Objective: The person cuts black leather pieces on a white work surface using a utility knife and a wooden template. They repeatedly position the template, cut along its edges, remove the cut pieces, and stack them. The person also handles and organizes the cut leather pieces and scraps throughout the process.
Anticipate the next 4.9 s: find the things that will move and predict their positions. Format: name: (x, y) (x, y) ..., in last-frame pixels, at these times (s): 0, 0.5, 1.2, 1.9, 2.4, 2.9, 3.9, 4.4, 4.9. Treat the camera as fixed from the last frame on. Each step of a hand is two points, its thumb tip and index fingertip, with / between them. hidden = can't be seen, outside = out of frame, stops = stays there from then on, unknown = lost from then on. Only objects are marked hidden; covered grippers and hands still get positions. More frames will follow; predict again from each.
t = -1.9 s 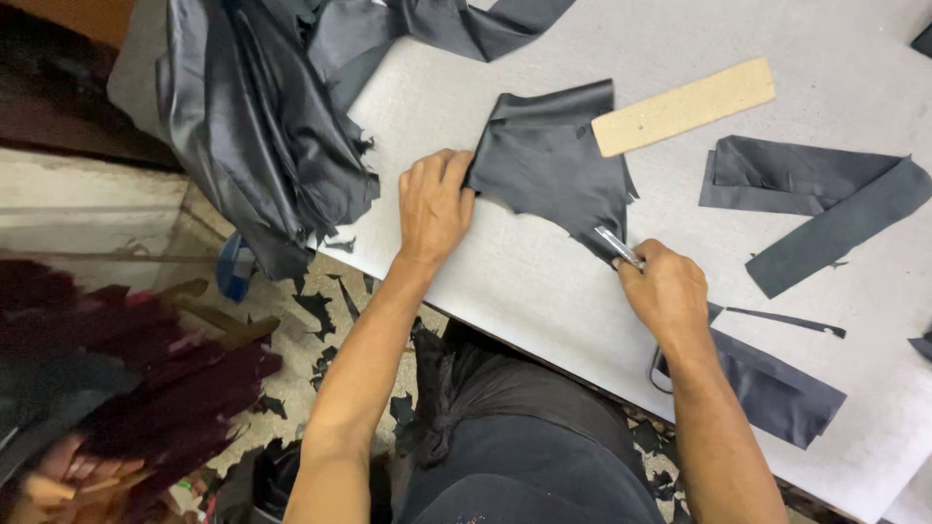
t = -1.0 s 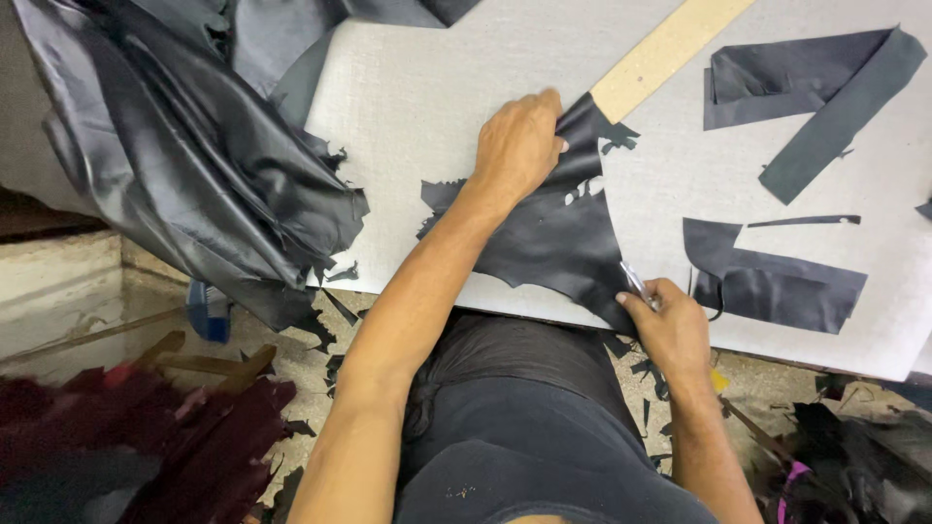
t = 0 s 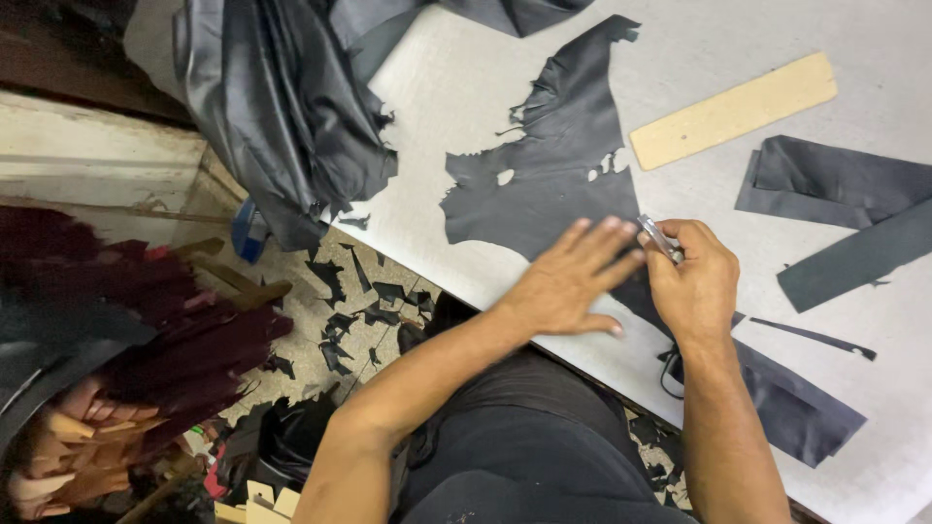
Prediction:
metal utility knife: (658, 239) (588, 309) (557, 315) (620, 383) (573, 220) (537, 209) (625, 359) (506, 265) (495, 255)
short wooden template with hole: outside outside outside (559, 234) (541, 228) (546, 235) (565, 244) (579, 251) (588, 259)
triangular black leather piece with holes: (561, 182) (571, 187) (560, 153) stops
left hand: (624, 332)/(635, 246) (521, 242)/(517, 166) outside (571, 336)/(588, 257) (554, 330)/(552, 251) (552, 324)/(558, 258) (573, 273)/(615, 256) (603, 247)/(590, 227) (600, 259)/(587, 233)
right hand: (649, 237)/(658, 229) (591, 304)/(599, 292) (569, 297)/(574, 303) (605, 355)/(617, 351) (600, 249)/(586, 217) (570, 249)/(558, 209) (625, 395)/(633, 373) (500, 288)/(513, 263) (488, 260)/(500, 242)

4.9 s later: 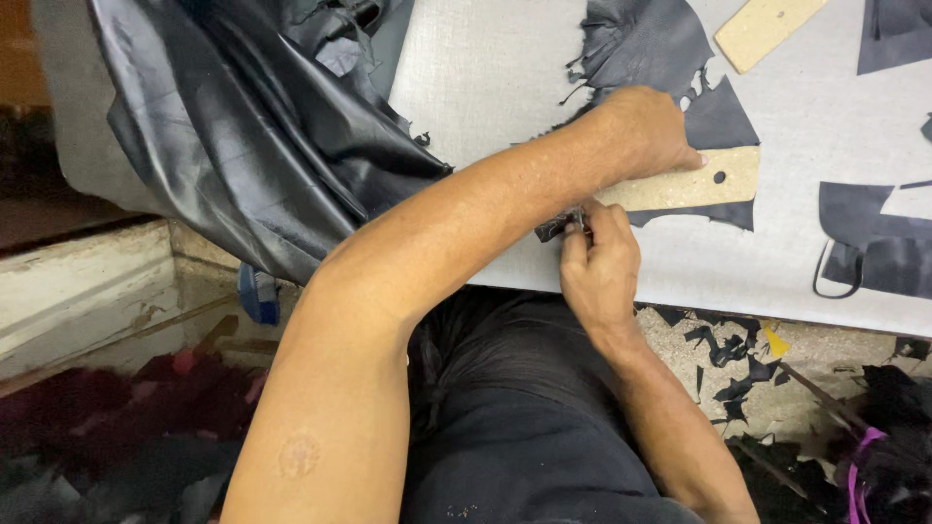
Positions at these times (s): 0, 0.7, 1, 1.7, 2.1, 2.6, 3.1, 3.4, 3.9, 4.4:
metal utility knife: (578, 221) (570, 228) (588, 253) (686, 219) (743, 199) (685, 173) (767, 133) (825, 105) (608, 140) (790, 311)
short wooden template with hole: (670, 182) (678, 184) (683, 181) (661, 180) (667, 175) (515, 53) stops
triangular black leather piece with holes: (652, 61) (652, 61) (652, 61) (652, 61) (652, 61) (650, 105) (642, 65) (671, 119) (564, 228) (737, 330)
thin scalloped leather offcut: hidden hidden hidden hidden (677, 212) (677, 212) (677, 212) (677, 212) (677, 212) (695, 286)
left hand: (684, 176)/(651, 154) (668, 169)/(673, 166) (654, 167)/(678, 161) (617, 181)/(675, 162) (600, 194)/(675, 138) (529, 122)/(532, 96) (554, 123)/(531, 111) (591, 181)/(583, 173) (500, 231)/(487, 217) (667, 357)/(682, 339)
right hand: (574, 230)/(577, 206) (574, 232)/(577, 211) (617, 285)/(602, 254) (636, 240)/(604, 208) (788, 225)/(777, 196) (705, 185)/(710, 172) outside (815, 120)/(828, 97) (610, 157)/(620, 116) (768, 304)/(781, 301)

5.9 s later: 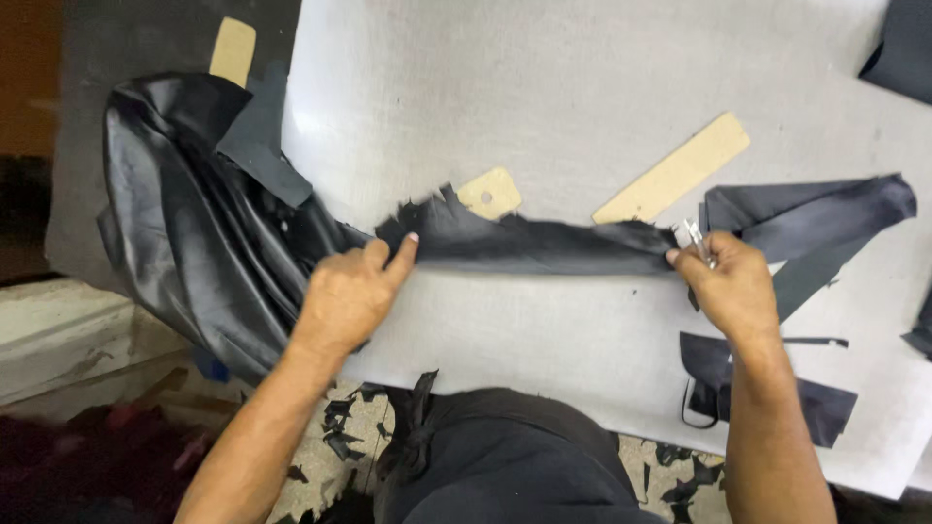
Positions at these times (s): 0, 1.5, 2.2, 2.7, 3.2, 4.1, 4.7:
metal utility knife: (699, 243) (694, 353) (511, 252) (672, 276) (640, 316) (503, 309) (640, 314)
short wooden template with hole: (484, 196) (551, 278) (565, 277) (558, 283) (558, 284) (585, 286) (560, 229)
large black leather hide: (218, 226) (239, 250) stops
left hand: (376, 261)/(403, 230) (562, 339)/(564, 291) (579, 367)/(560, 301) (585, 351)/(575, 294) (597, 333)/(621, 285) (582, 269)/(588, 267) (524, 252)/(561, 225)
right hand: (671, 253)/(685, 267) (685, 365)/(696, 344) (535, 276)/(512, 252) (697, 308)/(691, 280) (636, 355)/(642, 323) (500, 319)/(504, 294) (605, 326)/(628, 315)

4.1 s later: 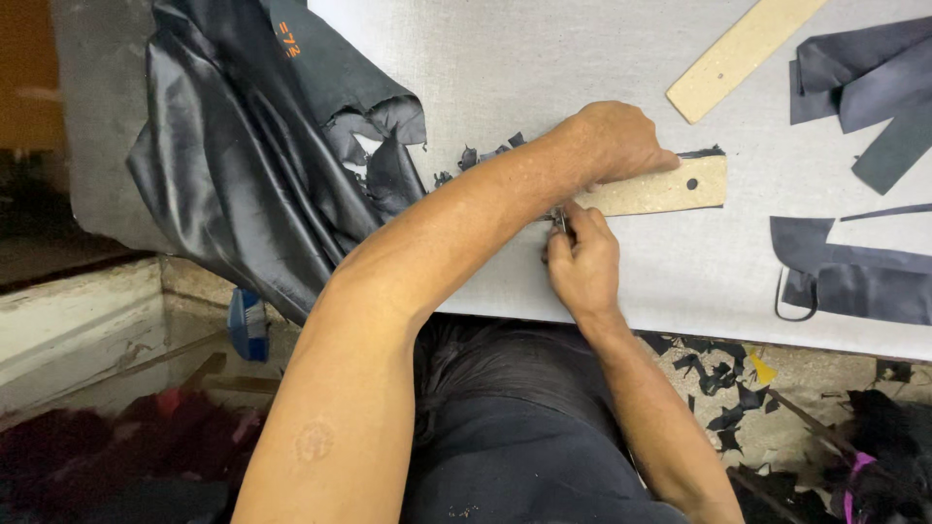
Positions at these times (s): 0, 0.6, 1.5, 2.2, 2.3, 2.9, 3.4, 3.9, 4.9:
metal utility knife: (562, 223) (715, 208) outside (898, 77) (873, 53) (854, 186) outside (881, 292) hidden
short wooden template with hole: (648, 188) (623, 119) (536, 29) stops
cut black leather rectangle: hidden (633, 186) (856, 61) (834, 52) stops
matte dark green leather strip: (893, 153) (893, 153) (893, 153) (856, 122) (841, 128) (802, 197) (846, 118) stops
small leather scrap with loop: (799, 245) (799, 245) (799, 245) (799, 245) (799, 245) (799, 245) (799, 245) (743, 267) hidden
left hand: (643, 169)/(647, 169) (583, 153)/(623, 116) (836, 98)/(829, 65) (784, 129)/(844, 111) (759, 163)/(804, 135) (838, 196)/(852, 123) (733, 87)/(732, 64) (707, 260)/(693, 250) (448, 356)/(452, 330)
right hand: (560, 234)/(561, 207) (676, 226)/(700, 213) (924, 58)/outside (889, 88)/(913, 59) (859, 75)/(881, 47) (825, 195)/(824, 181) outside (852, 304)/(876, 320) (796, 201)/(813, 189)

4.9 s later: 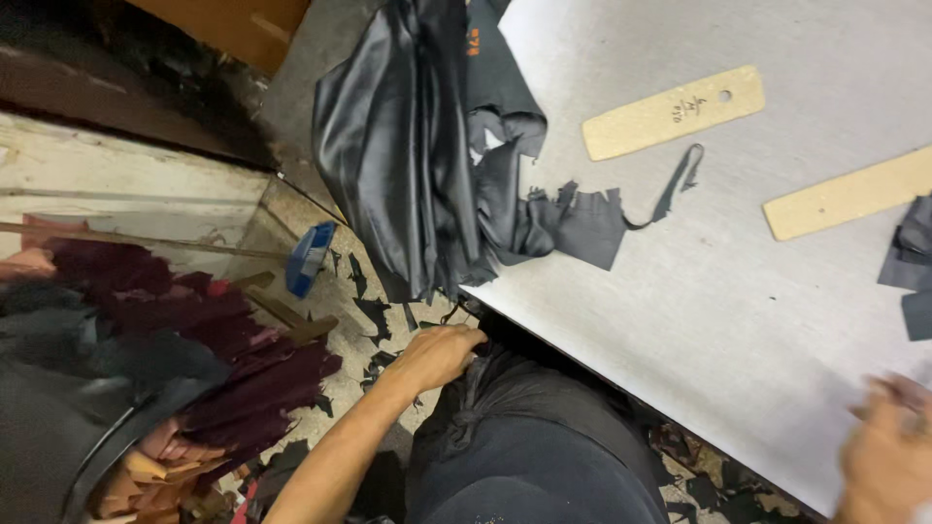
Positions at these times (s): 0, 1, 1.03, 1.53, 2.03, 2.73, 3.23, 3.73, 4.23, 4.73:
metal utility knife: hidden (754, 372) (737, 369) (652, 314) (538, 210) (703, 316) (769, 340) outside outside outside
large black leather hide: (422, 160) (450, 155) (450, 157) (333, 137) (221, 18) (365, 61) (443, 91) stops
left hand: (468, 355)/(482, 336) (455, 226)/(396, 172) (461, 228)/(399, 172) (232, 144)/(204, 112) unknown
right hand: (863, 374)/(887, 371) (728, 386)/(731, 388) (708, 379)/(710, 382) (629, 320)/(635, 321) (528, 217)/(523, 199) (700, 323)/(704, 321) (786, 359)/(805, 344) outside outside outside

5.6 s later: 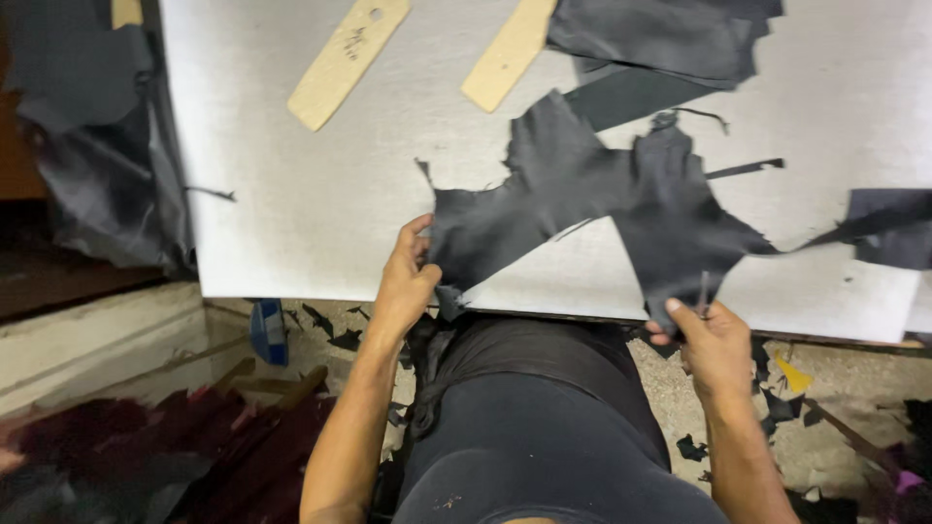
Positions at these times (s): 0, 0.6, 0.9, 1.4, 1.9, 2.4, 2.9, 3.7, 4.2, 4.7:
metal utility knife: (703, 295) (721, 311) (637, 358) (649, 221) (668, 245) (648, 229) (691, 218) (693, 224) (701, 229) (691, 223)
branching ragged black leather piece: (597, 196) (564, 202) (513, 222) (517, 223) (525, 215) (548, 219) (525, 222) (514, 224) (523, 225) (531, 220)
left hand: (432, 269)/(426, 218) (431, 271)/(435, 260) (370, 230)/(372, 216) (484, 280)/(459, 223) (567, 308)/(565, 226) (600, 305)/(613, 223) (488, 295)/(466, 228) (403, 247)/(390, 218) (404, 236)/(384, 209) (372, 177)/(355, 156)
right hand: (675, 303)/(667, 309) (683, 321)/(679, 328) (634, 366)/(658, 378) (633, 228)/(657, 233) (638, 247)/(652, 251) (633, 232)/(639, 236) (660, 219)/(665, 222) (663, 244)/(691, 225) (667, 250)/(700, 238) (663, 244)/(700, 230)

